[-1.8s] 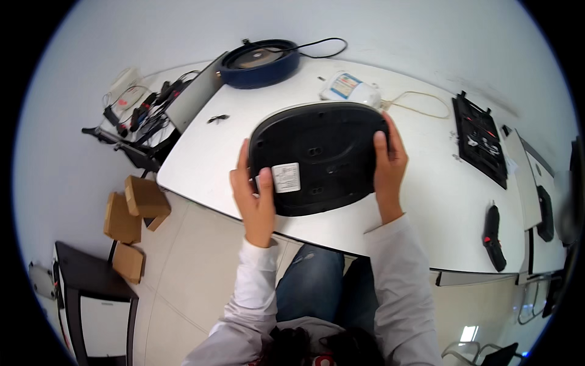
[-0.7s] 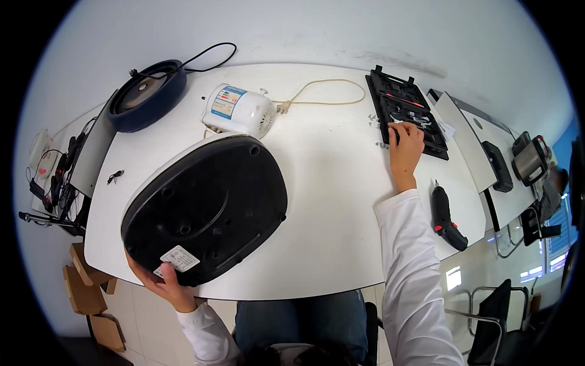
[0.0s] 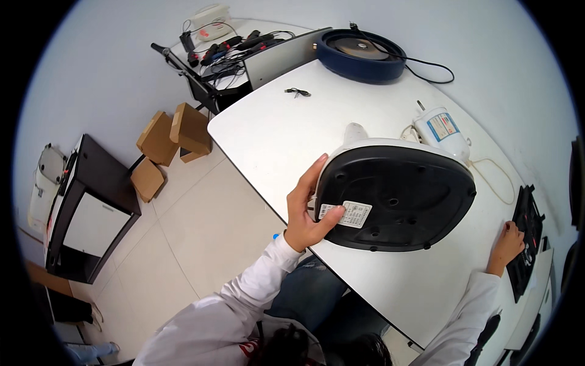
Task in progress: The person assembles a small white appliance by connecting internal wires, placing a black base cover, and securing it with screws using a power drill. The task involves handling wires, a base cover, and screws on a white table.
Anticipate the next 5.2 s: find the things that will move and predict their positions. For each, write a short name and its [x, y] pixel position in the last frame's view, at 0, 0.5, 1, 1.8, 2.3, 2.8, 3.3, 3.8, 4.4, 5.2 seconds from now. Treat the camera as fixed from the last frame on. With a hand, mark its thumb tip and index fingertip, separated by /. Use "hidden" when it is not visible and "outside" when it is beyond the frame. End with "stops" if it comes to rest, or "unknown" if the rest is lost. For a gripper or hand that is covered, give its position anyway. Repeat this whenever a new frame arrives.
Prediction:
black and red cordless drill: [489, 333] [489, 333] [489, 333] [489, 333] [489, 333] [489, 333] [489, 333] [489, 333] [489, 333] [435, 326]
small silver screw: hidden hidden hidden [429, 221] [355, 185] [357, 180] hidden hidden hidden hidden
left hand: [342, 208]/[320, 155] [355, 205]/[336, 154] [358, 205]/[341, 158] [362, 208]/[352, 165] [353, 210]/[336, 159] [352, 213]/[338, 162] [353, 211]/[338, 163] [352, 208]/[338, 163] [334, 197]/[309, 152] [345, 201]/[323, 151]
right hand: [506, 227]/[509, 224] [502, 224]/[505, 220] [491, 228]/[494, 222] [425, 230]/[427, 225] [356, 195]/[362, 189] [354, 188]/[360, 182] [352, 190]/[359, 181] [381, 221]/[388, 208] [459, 361]/[488, 343] [398, 353]/[427, 326]

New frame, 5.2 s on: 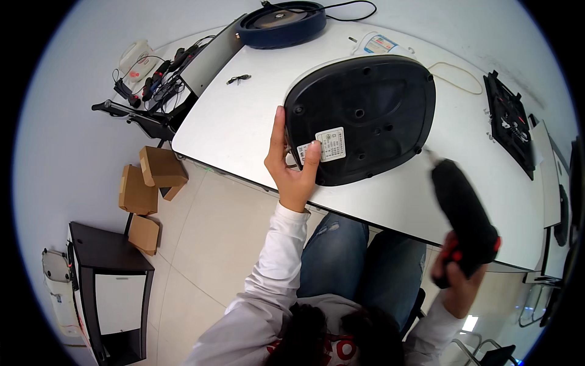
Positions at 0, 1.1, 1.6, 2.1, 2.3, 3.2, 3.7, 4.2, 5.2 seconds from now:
black and red cordless drill: [466, 220] [353, 181] [337, 189] [332, 197] [333, 197] [327, 192] [335, 193] stops
left hand: [315, 142]/[275, 108] [325, 145]/[289, 111] [324, 148]/[289, 115] [327, 147]/[289, 115] [326, 146]/[287, 114] [321, 148]/[281, 116] [318, 148]/[276, 120] [325, 151]/[280, 116] [324, 149]/[279, 115]
right hand: [446, 264]/[459, 226] [342, 250]/[361, 212] [323, 258]/[350, 209] [309, 262]/[341, 228] [307, 263]/[342, 230] [312, 263]/[323, 233] [317, 264]/[342, 225] [308, 264]/[343, 223] [321, 259]/[334, 230]

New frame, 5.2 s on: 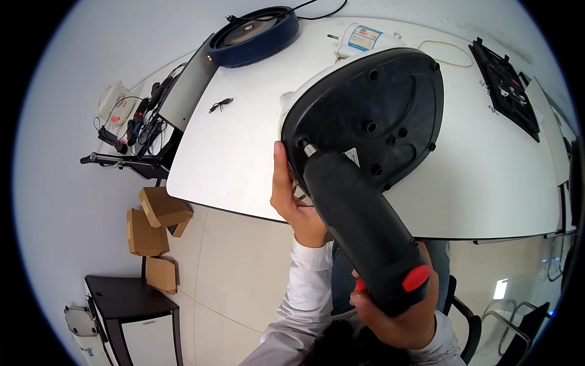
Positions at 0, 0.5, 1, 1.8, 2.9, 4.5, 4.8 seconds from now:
black and red cordless drill: [365, 232] [365, 232] [385, 215] [379, 216] [374, 221] [380, 221] [381, 220]
left hand: [333, 169]/[275, 141] [329, 169]/[272, 144] [327, 166]/[279, 136] [326, 166]/[276, 137] [329, 163]/[272, 137] [333, 171]/[284, 143] [332, 173]/[288, 145]
right hand: [357, 296]/[365, 263] [343, 303]/[374, 247] [356, 276]/[410, 215] [357, 270]/[400, 213] [351, 280]/[398, 221] [360, 280]/[407, 210] [364, 274]/[411, 208]

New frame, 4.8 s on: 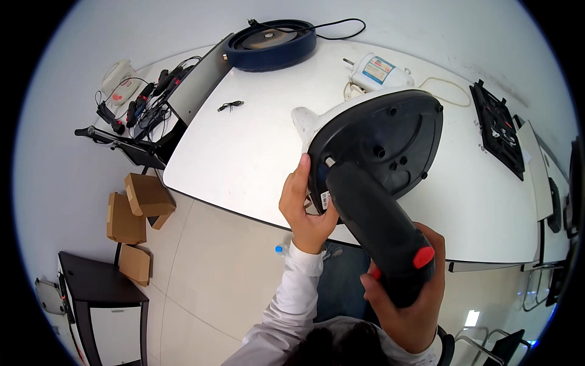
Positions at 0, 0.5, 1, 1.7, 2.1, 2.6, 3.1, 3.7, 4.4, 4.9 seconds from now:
black and red cordless drill: [381, 231] [382, 231] [382, 228] [380, 228] [378, 227] [369, 237] [365, 239] [375, 231] [400, 217] [399, 217]
left hand: [335, 187]/[301, 155] [336, 188]/[303, 155] [338, 188]/[304, 155] [337, 188]/[302, 154] [335, 185]/[299, 153] [335, 179]/[287, 146] [321, 172]/[275, 142] [333, 184]/[291, 156] [349, 184]/[321, 146] [351, 183]/[319, 145]
right hand: [363, 276]/[407, 223] [363, 276]/[409, 223] [359, 280]/[406, 223] [361, 277]/[408, 220] [361, 276]/[407, 220] [354, 287]/[399, 233] [348, 295]/[391, 235] [352, 284]/[395, 227] [382, 262]/[416, 219] [379, 262]/[415, 220]

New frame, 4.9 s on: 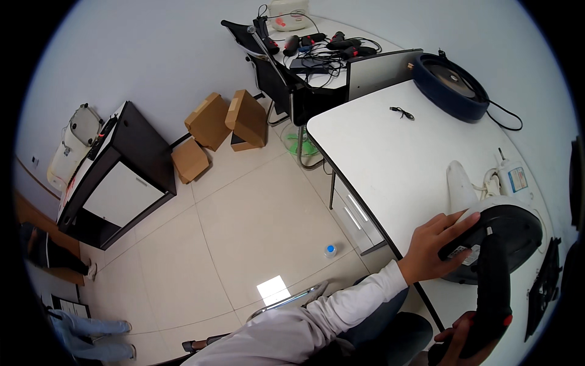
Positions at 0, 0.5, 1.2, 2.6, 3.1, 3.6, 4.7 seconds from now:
white appliance body with black base cover: [494, 236] [492, 238] [478, 221] [477, 223] [483, 225] [487, 237] [491, 237]
black and red cordless drill: [492, 295] [469, 297] [418, 229] [420, 224] [415, 262] outside [458, 344]
left hand: [462, 249]/[474, 209] [455, 245]/[462, 207] [460, 231]/[461, 194] [455, 227]/[453, 190] [442, 222]/[437, 181] [453, 234]/[453, 193] [459, 226]/[475, 199]
right hand: [467, 317]/[492, 303] [455, 321]/[496, 299] [443, 302]/[491, 271] [434, 300]/[487, 267] [449, 332]/[489, 300] outside [457, 362]/[482, 357]

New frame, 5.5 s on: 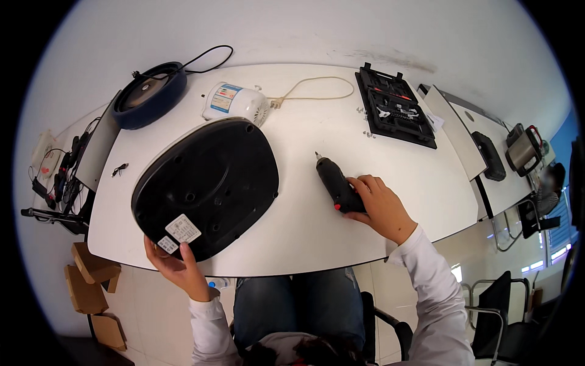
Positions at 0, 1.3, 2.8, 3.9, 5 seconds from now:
black and red cordless drill: [338, 188] [367, 184] [367, 184] [378, 187] [312, 179]
small silver screw: hidden [371, 112] [177, 161] stops
left hand: [179, 242]/[145, 233] [200, 249]/[158, 238] [199, 243]/[159, 231] [188, 245]/[150, 236] [195, 243]/[155, 233]
right hand: [348, 215]/[351, 179] [377, 111]/[379, 108] [219, 162]/[207, 141] [363, 227]/[366, 201] [280, 252]/[280, 201]

